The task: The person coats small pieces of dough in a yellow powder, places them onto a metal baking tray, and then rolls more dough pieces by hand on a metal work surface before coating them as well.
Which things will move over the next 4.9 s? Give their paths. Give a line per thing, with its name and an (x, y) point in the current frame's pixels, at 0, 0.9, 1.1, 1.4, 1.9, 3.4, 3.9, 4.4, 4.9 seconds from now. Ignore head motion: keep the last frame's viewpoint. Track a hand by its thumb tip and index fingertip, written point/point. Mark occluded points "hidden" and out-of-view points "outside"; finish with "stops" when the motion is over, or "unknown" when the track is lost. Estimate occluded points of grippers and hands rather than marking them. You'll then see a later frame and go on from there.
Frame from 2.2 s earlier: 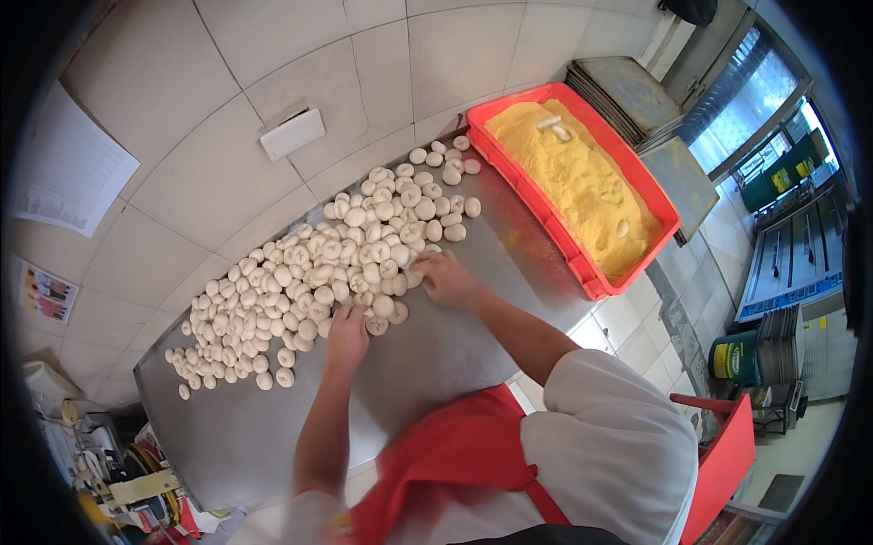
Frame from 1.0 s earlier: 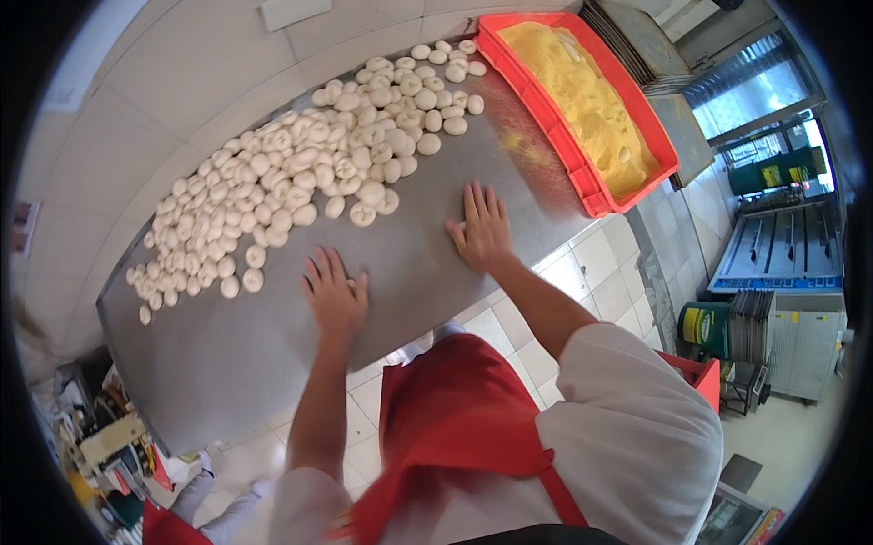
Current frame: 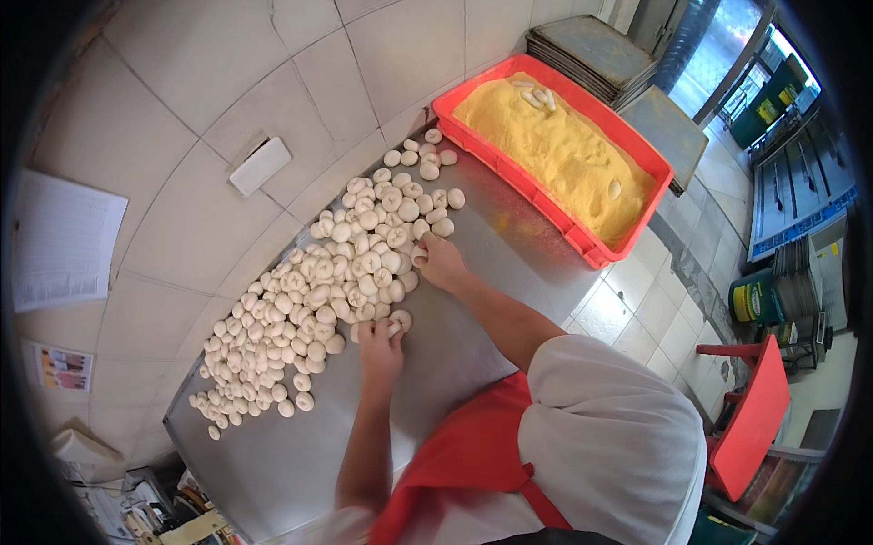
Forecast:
white dough piece: (387, 327) (390, 380) (391, 390) (422, 378) hidden hidden hidden hidden hidden
white dough piece: (420, 255) (456, 303) (464, 314) (471, 336) hidden hidden hidden hidden hidden
white dough piece: hidden hidden hidden hidden (379, 331) (401, 414) (500, 158) hidden hidden
white dough piece: hidden hidden hidden hidden hidden (475, 355) (511, 159) hidden hidden
white dough piece: hidden hidden hidden hidden hidden hidden (357, 327) (381, 438) (398, 430)
left hand: (396, 334)/(386, 322) (387, 348)/(351, 326) (407, 392)/(379, 371) (428, 387)/(417, 372) (396, 337)/(386, 320) (411, 421)/(392, 401) (374, 326)/(356, 314) (392, 437)/(384, 425) (395, 357)/(357, 333)
right hand: (420, 258)/(424, 241) (426, 268)/(445, 226) (457, 322)/(462, 286) (467, 349)/(470, 335) (450, 228)/(448, 223) (477, 367)/(476, 340) (488, 207)/(485, 204) (488, 345)/(482, 324) (407, 296)/(420, 248)

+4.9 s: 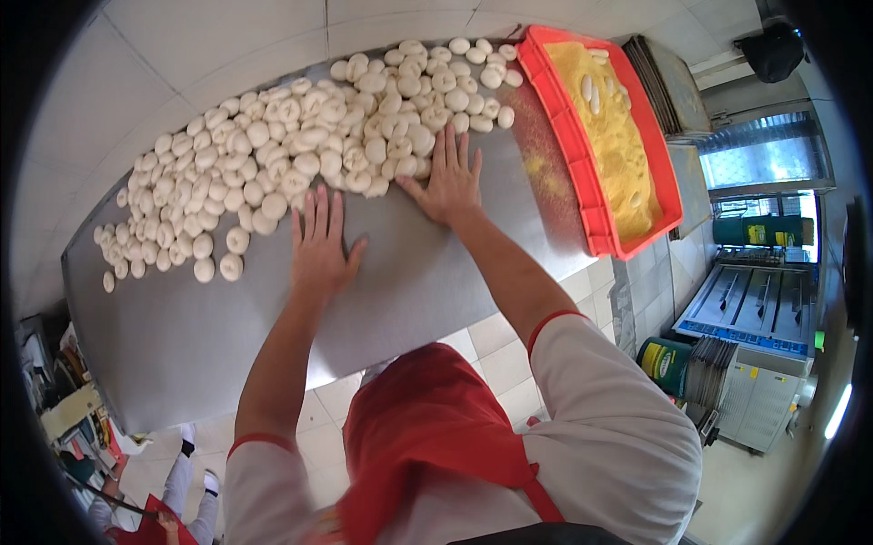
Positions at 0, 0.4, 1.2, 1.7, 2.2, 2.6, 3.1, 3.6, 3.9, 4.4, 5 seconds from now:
white dough piece: (331, 335) (351, 331) hidden hidden hidden hidden hidden hidden hidden hidden hidden
white dough piece: hidden hidden (296, 236) (308, 278) (320, 315) (442, 285) hidden hidden hidden hidden hidden
white dough piece: hidden hidden (437, 170) (446, 213) (455, 254) (465, 269) hidden hidden hidden hidden hidden
white dough piece: hidden hidden hidden hidden hidden hidden (266, 200) (326, 231) (360, 249) (422, 280) hidden
white dough piece: hidden hidden hidden (436, 188) (436, 188) (436, 188) (437, 207) (438, 229) (439, 242) (440, 264) hidden
left hand: (362, 246)/(334, 199) (363, 343)/(351, 312) (298, 251)/(294, 233) (344, 315)/(316, 273) (349, 329)/(325, 293) (432, 267)/(416, 230) (266, 202)/(259, 183) (356, 298)/(342, 255) (372, 232)/(349, 189) (407, 297)/(400, 265) (302, 236)/(307, 214)
right hand: (408, 183)/(448, 141) (450, 282)/(458, 260) (439, 183)/(441, 170) (450, 260)/(479, 221) (449, 274)/(465, 236) (482, 254)/(450, 250) (438, 215)/(443, 195) (443, 260)/(469, 216) (430, 184)/(467, 147) (457, 266)/(440, 262) (441, 154)/(447, 140)

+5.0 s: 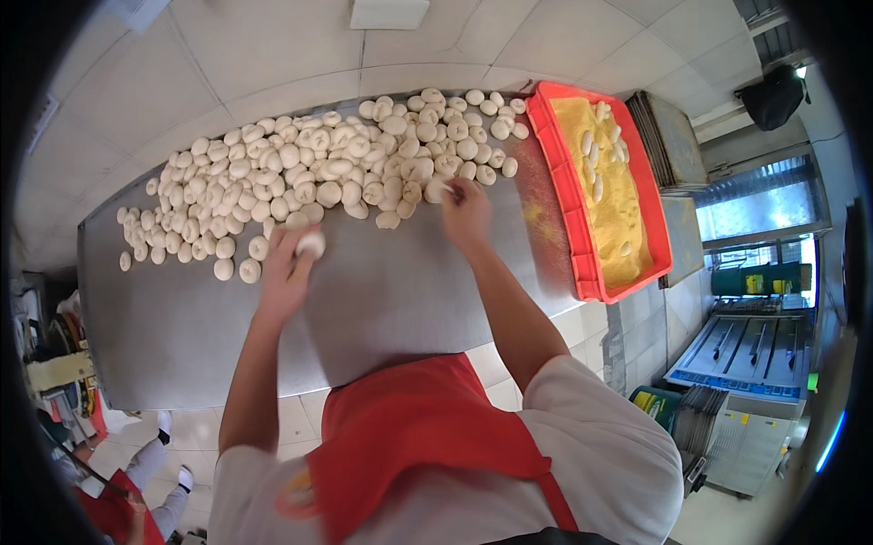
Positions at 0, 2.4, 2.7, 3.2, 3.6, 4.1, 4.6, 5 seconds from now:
white dough piece: hidden hidden (323, 296) (439, 294) hidden hidden hidden hidden
white dough piece: hidden hidden (437, 262) (456, 284) hidden hidden hidden hidden
white dough piece: hidden hidden hidden hidden (377, 194) (344, 248) (316, 300) (427, 311)
white dough piece: hidden hidden hidden hidden (479, 177) (469, 216) (457, 262) (446, 304)
left hand: (315, 259)/(322, 240) (369, 307)/(363, 265) (376, 300)/(362, 260) (446, 294)/(439, 272) (395, 205)/(386, 188) (329, 370)/(321, 344) (370, 306)/(351, 269) (407, 317)/(394, 295)
right hand: (446, 198)/(452, 186) (415, 278)/(445, 237) (421, 263)/(450, 228) (471, 286)/(445, 277) (483, 177)/(492, 182) (458, 341)/(477, 307) (454, 272)/(477, 241) (455, 302)/(436, 299)

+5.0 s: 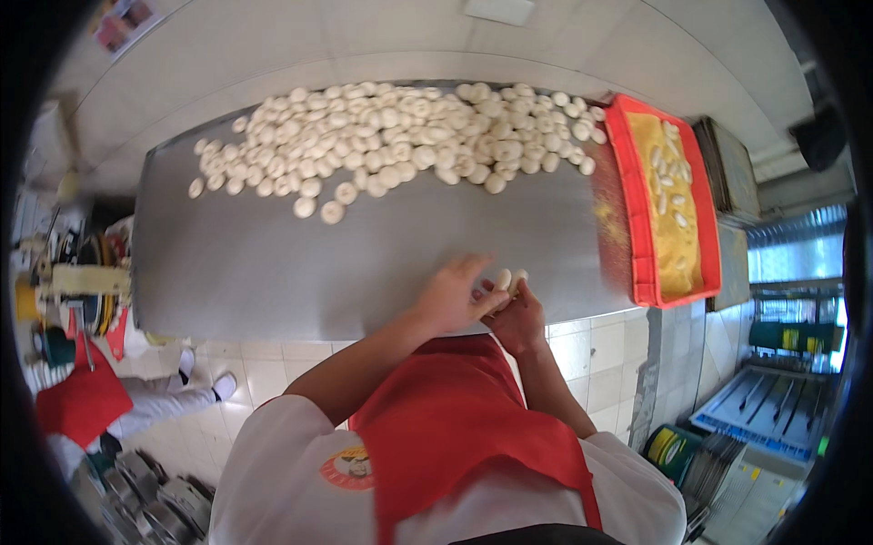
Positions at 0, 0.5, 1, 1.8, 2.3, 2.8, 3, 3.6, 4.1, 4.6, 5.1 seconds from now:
white dough piece: hidden (318, 202) (358, 238) (426, 296) (644, 196) hidden hidden hidden hidden hidden hidden
white dough piece: hidden (506, 184) (512, 224) (520, 288) (653, 209) hidden hidden hidden hidden hidden hidden
white dough piece: hidden hidden hidden hidden (393, 179) (364, 258) (380, 263) (430, 280) (579, 250) hidden hidden
white dough piece: hidden hidden (456, 289) (456, 289) (456, 289) (540, 265) (535, 264) (519, 260) (601, 239) hidden hidden
white dough piece: hidden hidden hidden hidden hidden hidden hidden hidden hidden (394, 204) (413, 240)
white dough piece: hidden hidden hidden hidden hidden hidden hidden hidden hidden (541, 157) (538, 202)
left hand: (484, 280)/(476, 257) (334, 213)/(328, 201) (408, 322)/(406, 297) (424, 313)/(421, 290) (414, 198)/(406, 175) (360, 262)/(358, 252) (389, 331)/(393, 296) (434, 303)/(433, 260) (503, 210)/(496, 183) (414, 210)/(403, 203) (415, 308)/(418, 274)
right hand: (528, 280)/(510, 274) (492, 181)/(503, 178) (527, 309)/(536, 284) (519, 291)/(534, 265) (627, 238)/(606, 222) (509, 283)/(517, 265) (504, 323)/(527, 291) (498, 275)/(516, 247) (628, 254)/(600, 231) (539, 160)/(537, 155) (506, 306)/(532, 278)

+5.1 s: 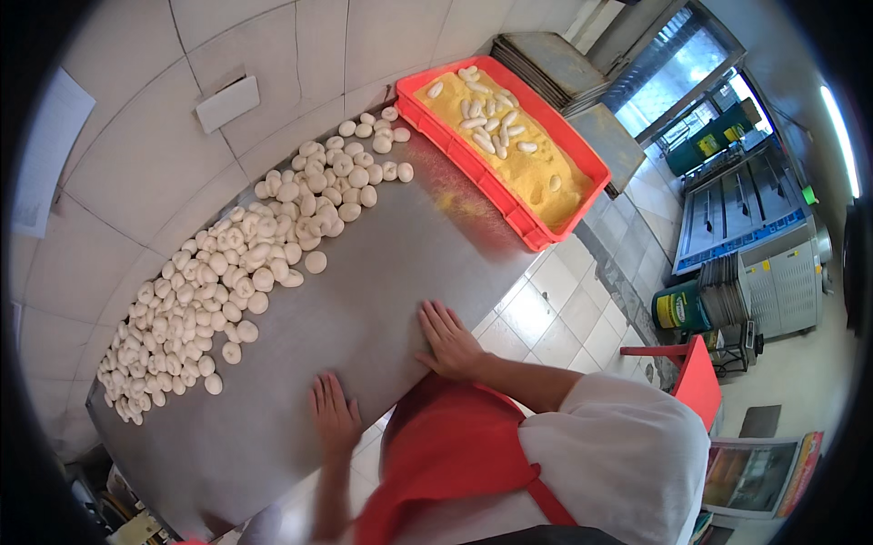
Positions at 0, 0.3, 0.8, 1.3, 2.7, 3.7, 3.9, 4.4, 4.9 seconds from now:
white dough piece: (302, 357) (324, 366) (359, 379) hidden hidden hidden hidden hidden hidden
white dough piece: (380, 242) (395, 269) (422, 315) hidden hidden hidden hidden hidden hidden
white dough piece: hidden hidden hidden (269, 280) hidden (418, 327) hidden hidden hidden
white dough piece: hidden hidden hidden hidden hidden (411, 172) (411, 172) (414, 237) (424, 282)
left hand: (351, 400)/(331, 374) (342, 320)/(311, 289) (375, 388)/(360, 370) (291, 283)/(276, 276) (375, 361)/(357, 333) (363, 367)/(337, 347) (320, 405)/(299, 391) (304, 412)/(296, 401) (341, 342)/(310, 309)
right hand: (419, 346)/(423, 307) (364, 253)/(385, 208) (421, 326)/(420, 315) (369, 219)/(367, 207) (417, 333)/(419, 289) (447, 283)/(420, 290) (499, 184)/(473, 183) (417, 248)/(418, 231) (386, 270)/(404, 225)

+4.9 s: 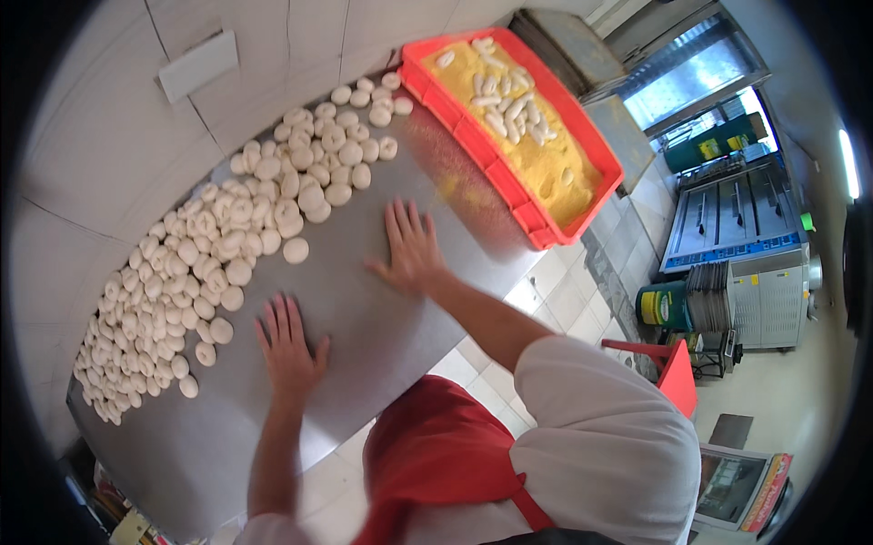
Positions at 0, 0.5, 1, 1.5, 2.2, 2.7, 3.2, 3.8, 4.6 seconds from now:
white dough piece: (301, 397) (324, 384) hidden hidden hidden hidden hidden hidden hidden
white dough piece: (415, 276) (424, 324) hidden hidden hidden hidden hidden hidden hidden
white dough piece: (295, 249) (295, 249) (287, 246) (295, 400) (337, 365) (373, 336) (327, 425) (550, 177) (581, 149)
white dough piece: hidden hidden hidden (420, 278) (399, 305) (384, 325) (322, 415) (546, 159) (590, 153)
white dough piece: hidden hidden hidden hidden hidden hidden (222, 327) (288, 380) hidden
white dough piece: hidden hidden hidden hidden hidden hidden (200, 327) (271, 360) (312, 400)
left hand: (321, 337)/(287, 301) (343, 390)/(327, 367) (308, 260)/(299, 243) (303, 398)/(292, 389) (331, 345)/(300, 310) (368, 350)/(362, 331) (226, 345)/(216, 322) (276, 361)/(277, 348) (321, 406)/(306, 381)
right hand: (371, 257)/(393, 207) (421, 326)/(425, 304) (464, 164)/(442, 162) (423, 288)/(420, 264) (381, 278)/(395, 237) (384, 326)/(375, 319) (345, 426)/(337, 420) (522, 217)/(503, 210) (402, 361)/(394, 323)

